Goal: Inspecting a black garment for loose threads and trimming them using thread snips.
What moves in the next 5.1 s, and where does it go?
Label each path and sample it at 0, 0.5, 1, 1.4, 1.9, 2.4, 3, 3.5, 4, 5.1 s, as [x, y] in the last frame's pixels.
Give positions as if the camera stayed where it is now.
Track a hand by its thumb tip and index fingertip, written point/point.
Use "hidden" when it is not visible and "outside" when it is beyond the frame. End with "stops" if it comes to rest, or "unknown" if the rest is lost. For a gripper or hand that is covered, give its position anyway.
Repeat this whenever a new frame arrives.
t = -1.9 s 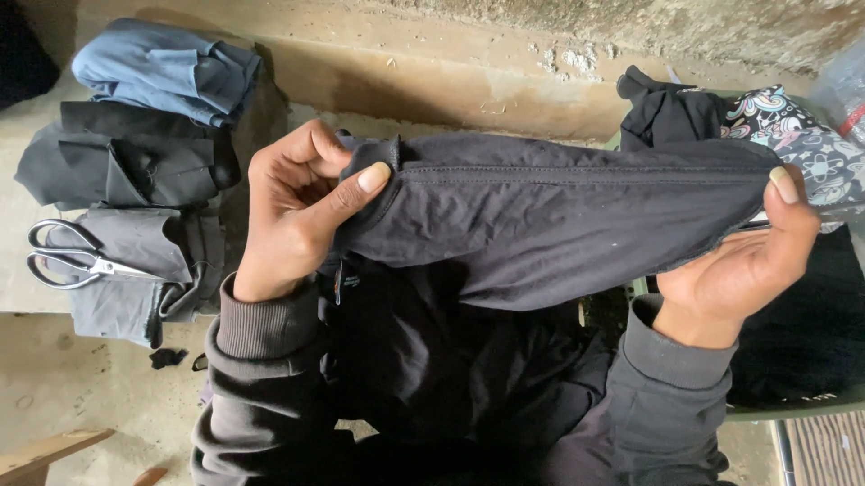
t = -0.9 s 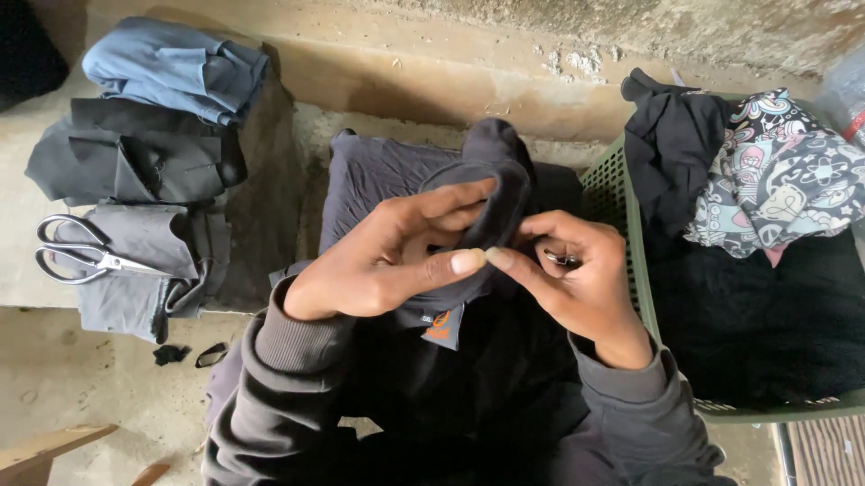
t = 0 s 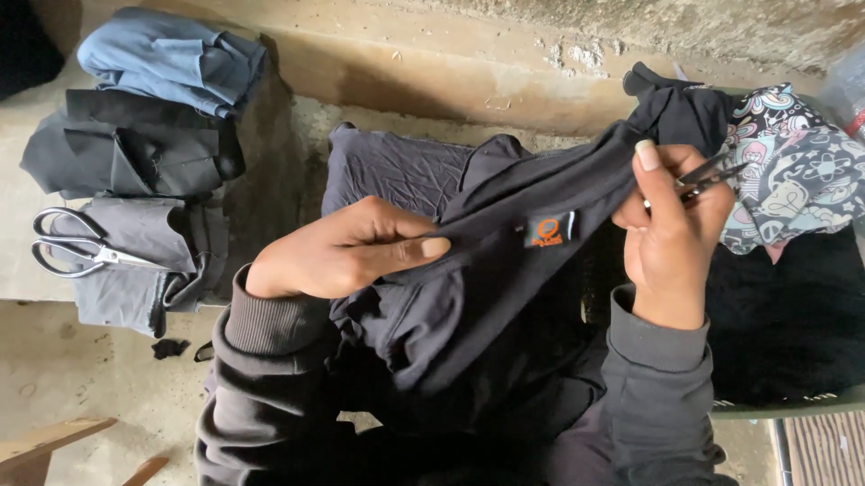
black garment: [487, 283] [461, 292] [471, 293] [481, 300] [486, 286] [494, 285] [472, 325] [472, 300] [473, 293] [488, 300]
thread snips: [696, 182] [559, 262] [593, 241] [660, 231] [733, 220] [725, 184] [555, 279] [654, 254] [658, 245] [662, 232]
left hand: [444, 249]/[379, 251] [474, 210]/[421, 235] [485, 201]/[463, 204] [482, 295]/[503, 270] [457, 276]/[442, 270] [417, 296]/[462, 231] [482, 306]/[504, 213] [457, 249]/[444, 257] [454, 199]/[455, 179] [506, 217]/[507, 215]
right hand: [644, 152]/[640, 170] [491, 268]/[514, 267] [535, 216]/[576, 261] [599, 200]/[631, 247] [686, 181]/[692, 201] [690, 148]/[716, 182] [503, 289]/[496, 245] [588, 237]/[580, 225] [595, 227]/[590, 225] [610, 224]/[602, 216]

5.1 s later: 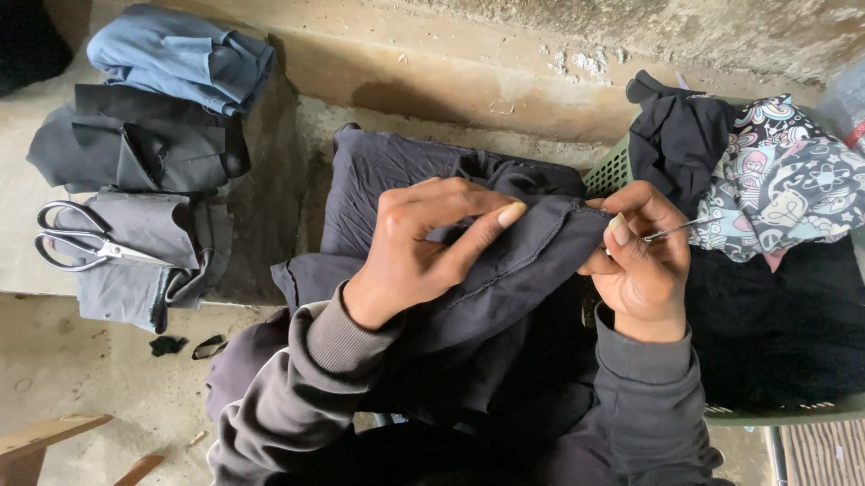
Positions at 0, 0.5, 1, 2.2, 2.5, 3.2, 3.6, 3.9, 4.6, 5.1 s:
black garment: [493, 297] [479, 290] [484, 289] [497, 296] [495, 304] [512, 283] [516, 290] [515, 296] [467, 316] [479, 328]
thread snips: [665, 234] [677, 223] [679, 219] [649, 241] [665, 245] [785, 211] [786, 188] [788, 197] [820, 267] [738, 287]
left hand: [514, 214]/[515, 213] [435, 160]/[423, 143] [482, 244]/[489, 249] [496, 200]/[495, 213] [526, 246]/[510, 226] [470, 311]/[436, 322] [510, 396]/[501, 394] [388, 301]/[396, 325] [379, 223]/[354, 239] [490, 271]/[474, 266]
right hand: [614, 224]/[606, 217] [628, 209]/[621, 207] [638, 199]/[629, 194] [588, 229]/[600, 235] [596, 216]/[606, 218] [731, 162]/[723, 192] [731, 155]/[725, 165] [717, 164]/[717, 182] [724, 225]/[739, 244] [647, 238]/[649, 285]

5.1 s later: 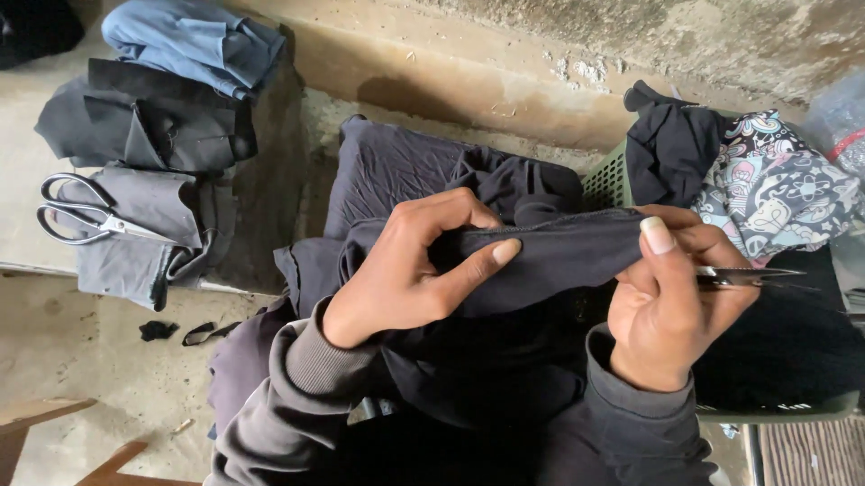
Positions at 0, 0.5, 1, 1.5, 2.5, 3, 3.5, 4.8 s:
black garment: [493, 304] [506, 303] [510, 310] [501, 321] [505, 309] [508, 315] [508, 334] [475, 251]
thread snips: [737, 277] [780, 280] [766, 253] [628, 309] [676, 274] [696, 267] [639, 249] [589, 283]
left hand: [512, 243]/[495, 241] [499, 254]/[503, 254] [498, 262]/[508, 275] [523, 277]/[537, 286] [501, 265]/[507, 270] [506, 279]/[512, 267] [538, 285]/[541, 288] [557, 295]/[558, 274]
right hand: [655, 228]/[653, 274] [686, 239]/[722, 260] [689, 225]/[698, 247] [553, 291]/[603, 311] [608, 255]/[606, 256] [627, 246]/[627, 252] [582, 224]/[586, 218] [596, 293]/[603, 268]

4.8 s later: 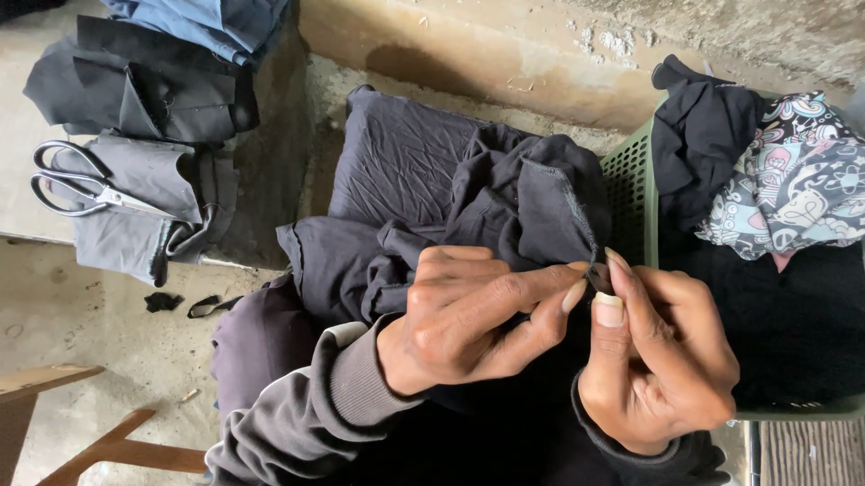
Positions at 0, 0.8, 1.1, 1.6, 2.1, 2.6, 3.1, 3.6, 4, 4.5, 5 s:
black garment: [480, 246] [486, 244] [486, 244] [489, 244] [494, 244] [510, 286] [507, 315] [521, 288] [525, 298] [533, 298] [526, 314]
thread snips: [604, 281] [599, 276] [598, 275] [598, 273] [617, 274] [645, 284] [733, 272] [808, 288] [774, 277] [707, 255] [668, 327]
left hand: [570, 297]/[571, 273] [564, 291]/[566, 271] [567, 291]/[569, 264] [567, 287]/[569, 260] [566, 283]/[574, 255] [566, 282]/[575, 273] [532, 286]/[527, 275] [530, 188]/[483, 218] [584, 223]/[501, 228] [580, 221]/[477, 224] [583, 237]/[490, 242]
right hand: [612, 292]/[621, 264] [609, 288]/[615, 260] [609, 288]/[613, 260] [609, 285]/[611, 261] [628, 284]/[633, 252] [608, 316]/[573, 255] [661, 246]/[671, 247] [724, 254]/[718, 257] [694, 248]/[696, 253] [649, 219]/[680, 211] [593, 258]/[601, 245]

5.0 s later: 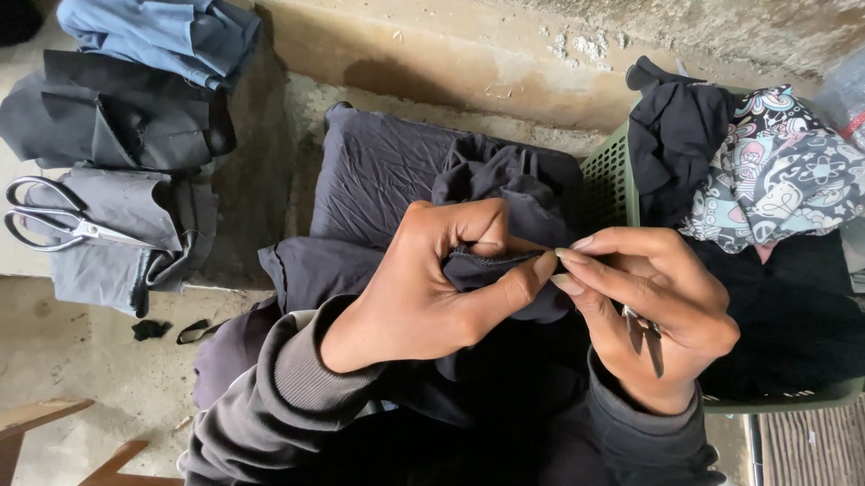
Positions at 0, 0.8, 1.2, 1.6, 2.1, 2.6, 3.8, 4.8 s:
thread snips: [643, 335] [609, 267] [588, 262] [585, 260] [582, 257] [626, 256] [659, 295] [592, 273]
left hand: [549, 253]/[455, 264] [549, 244]/[452, 264] [543, 242]/[447, 262] [542, 241]/[444, 262] [544, 243]/[444, 264] [543, 241]/[442, 262] [551, 289]/[440, 262] [554, 276]/[431, 251]
right hand: [568, 269]/[573, 255] [619, 279]/[618, 239] [591, 275]/[598, 243] [591, 273]/[596, 242] [593, 271]/[594, 237] [629, 264]/[631, 224] [710, 290]/[594, 255] [602, 270]/[582, 243]

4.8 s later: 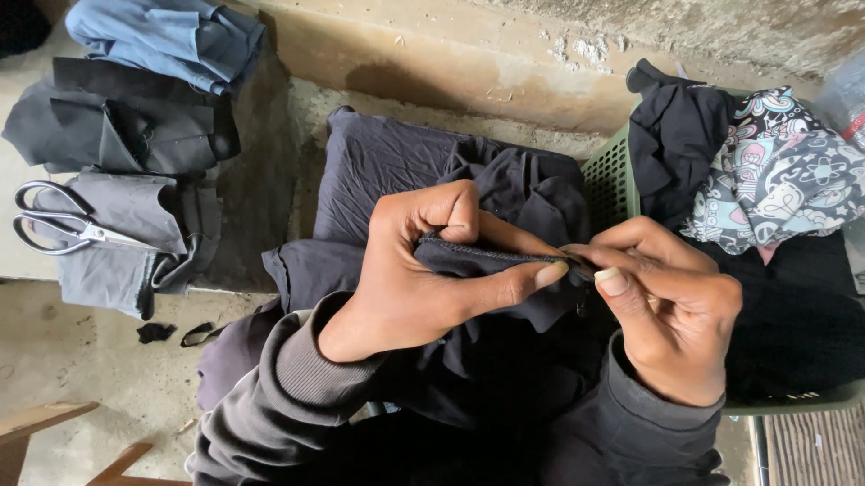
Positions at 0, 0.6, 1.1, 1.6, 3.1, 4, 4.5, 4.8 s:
black garment: [493, 327] [493, 327] [493, 331] [493, 338] [493, 332] [499, 298] [493, 301] [478, 315]
thread snips: [589, 271] [586, 270] [582, 274] [578, 282] [641, 288] [797, 247] [688, 216] [604, 300]
left hand: [551, 274]/[429, 249] [555, 275]/[430, 251] [558, 291]/[446, 261] [560, 296]/[447, 259] [556, 283]/[443, 253] [491, 239]/[462, 260] [513, 214]/[445, 272] [513, 200]/[513, 238]
right hand: [600, 269]/[580, 243] [597, 261]/[577, 245] [595, 270]/[576, 249] [587, 276]/[575, 262] [572, 276]/[585, 279] [723, 241]/[722, 244] [641, 182]/[638, 187] [526, 291]/[546, 259]

